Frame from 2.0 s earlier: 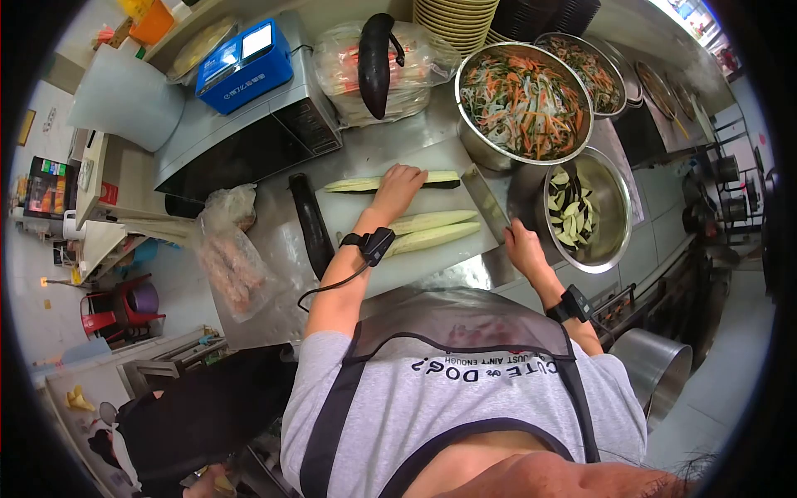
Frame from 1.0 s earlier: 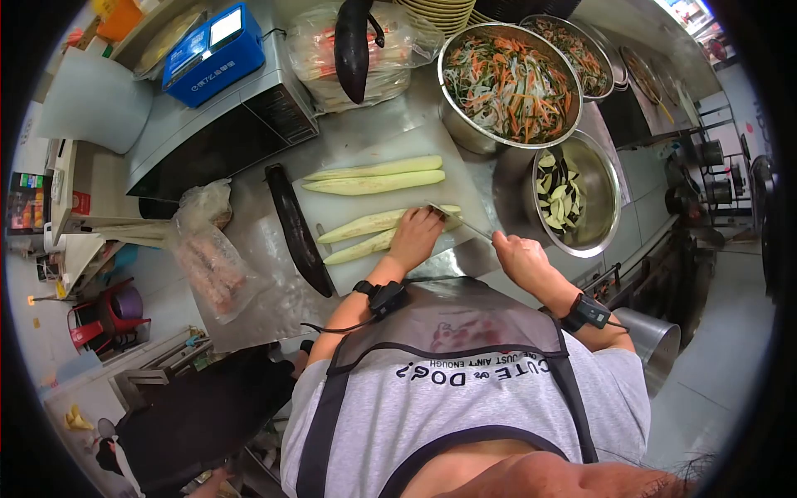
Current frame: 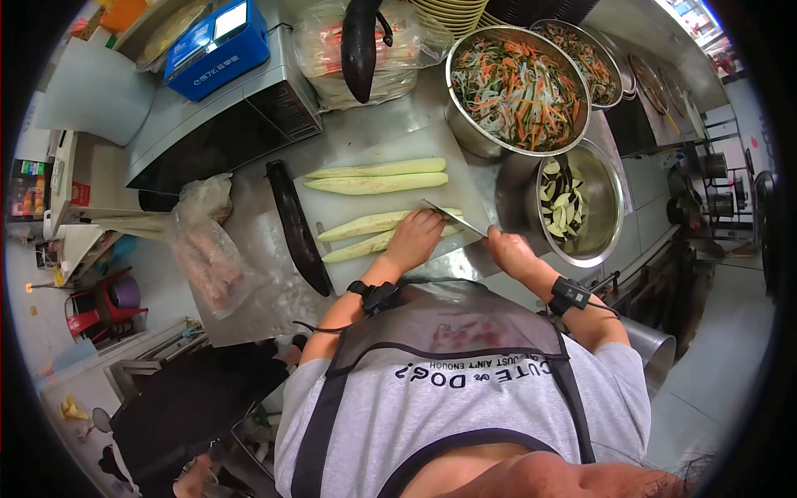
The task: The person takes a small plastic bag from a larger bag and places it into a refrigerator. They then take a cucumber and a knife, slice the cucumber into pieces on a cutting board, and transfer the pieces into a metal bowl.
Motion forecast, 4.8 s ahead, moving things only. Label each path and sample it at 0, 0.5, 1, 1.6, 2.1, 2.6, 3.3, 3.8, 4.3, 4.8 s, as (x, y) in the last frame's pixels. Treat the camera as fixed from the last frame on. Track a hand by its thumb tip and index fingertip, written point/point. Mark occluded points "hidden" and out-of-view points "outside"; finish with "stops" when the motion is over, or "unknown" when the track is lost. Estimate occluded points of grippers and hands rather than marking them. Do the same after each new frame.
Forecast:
steel cleaver: (457, 219) (453, 225) (444, 215) (429, 221) (420, 216) (410, 219) (395, 223) (382, 230) (384, 218) (368, 232)
left hand: (437, 237)/(444, 224) (424, 239)/(429, 224) (422, 240)/(429, 225) (409, 240)/(413, 226) (398, 246)/(399, 233) (393, 242)/(395, 227) (382, 246)/(381, 234) (372, 251)/(369, 240) (370, 252)/(366, 243) (360, 252)/(357, 246)
right hand: (486, 242)/(495, 240) (493, 249)/(496, 243) (477, 238)/(487, 235) (468, 243)/(476, 239) (457, 237)/(468, 233) (439, 239)/(450, 235) (428, 244)/(439, 240) (421, 253)/(433, 246) (416, 240)/(426, 235) (403, 254)/(413, 246)

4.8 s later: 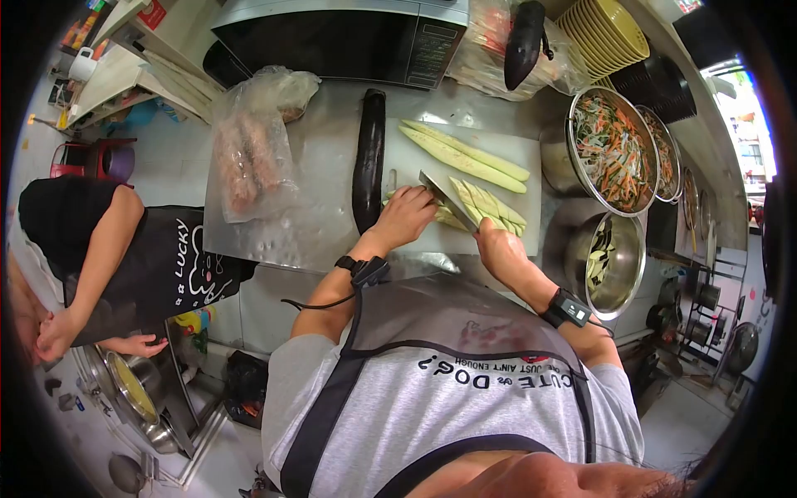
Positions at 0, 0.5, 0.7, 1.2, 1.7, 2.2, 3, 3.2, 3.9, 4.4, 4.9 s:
steel cleaver: (450, 202) (469, 198) (464, 206) (457, 194) (446, 203) (444, 202) (496, 206) (542, 254) (479, 249) (541, 271) (636, 315)
pair of long eggplant strips: (455, 209) (470, 203) (472, 206) (470, 202) (470, 206) (469, 205) (467, 203) (479, 204) (471, 199) (526, 206) (601, 271)
left hand: (432, 217)/(433, 210) (450, 220)/(454, 210) (437, 213)/(439, 203) (434, 214)/(436, 208) (417, 210)/(426, 202) (410, 211)/(415, 203) (426, 214)/(429, 199) (457, 234)/(451, 185) (498, 239)/(496, 194) (574, 265)/(582, 224) (626, 264)/(636, 249)
right hand: (474, 237)/(486, 234) (494, 229)/(506, 229) (489, 241)/(502, 241) (479, 230)/(491, 228) (472, 238)/(483, 238) (470, 239)/(483, 238) (502, 246)/(512, 249) (530, 282)/(532, 289) (477, 260)/(478, 261) (540, 287)/(539, 283) (623, 345)/(622, 350)

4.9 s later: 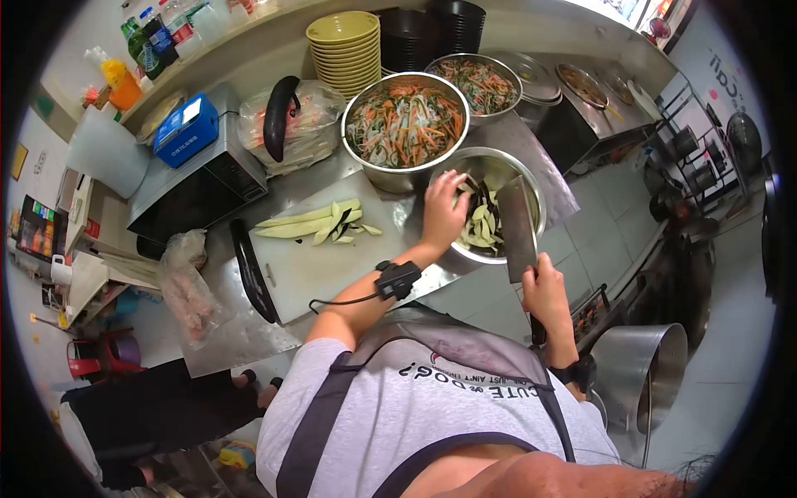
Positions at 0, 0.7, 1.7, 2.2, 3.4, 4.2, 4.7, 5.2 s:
steel cleaver: (517, 228) (401, 248) (355, 272) (497, 228) (368, 226) (342, 224) (340, 226) (335, 229)
pair of long eggplant strips: (308, 220) (308, 220) (308, 220) (308, 220) (309, 252) stops
left hand: (467, 196)/(462, 175) (353, 244)/(326, 220) (351, 248)/(338, 232) (481, 197)/(478, 171) (314, 261)/(323, 245) (327, 252)/(329, 240) stops
right hand: (530, 268)/(536, 272) (422, 278)/(433, 278) (355, 287)/(359, 286) (489, 281)/(491, 275) (393, 251)/(396, 246) (375, 231)/(379, 227) (376, 230)/(378, 226) (369, 237)/(373, 232)

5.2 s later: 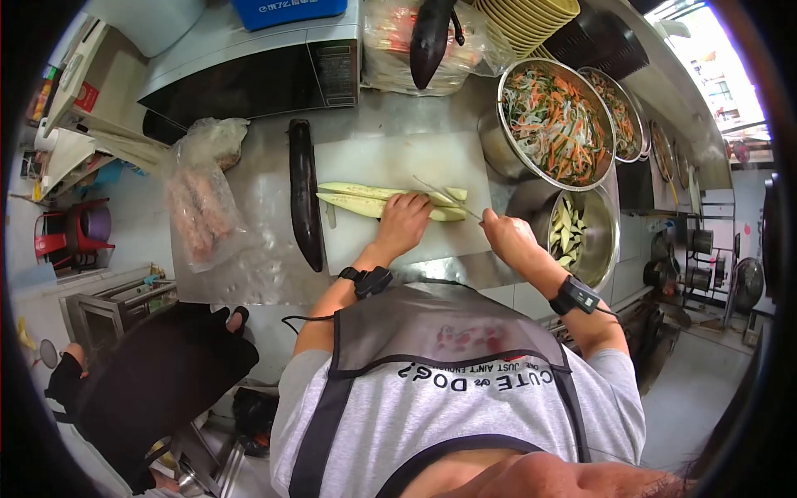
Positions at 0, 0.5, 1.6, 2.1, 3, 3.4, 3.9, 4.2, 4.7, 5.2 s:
steel cleaver: (448, 198) (451, 208) (435, 203) (431, 201) (419, 203) (407, 198) (399, 198) (390, 192) (400, 198) (402, 188)
left hand: (428, 220)/(430, 208) (428, 218)/(433, 205) (418, 217)/(420, 208) (416, 219)/(415, 207) (388, 214)/(391, 203) (389, 213)/(392, 205) (377, 211)/(380, 201) stops
right hand: (486, 228)/(492, 224) (497, 243)/(496, 235) (465, 231)/(473, 228) (464, 230)/(475, 229) (452, 232)/(464, 230) (434, 225)/(446, 224) (432, 231)/(444, 229) (419, 221)/(430, 221) (431, 230)/(444, 229) (425, 219)/(438, 218)

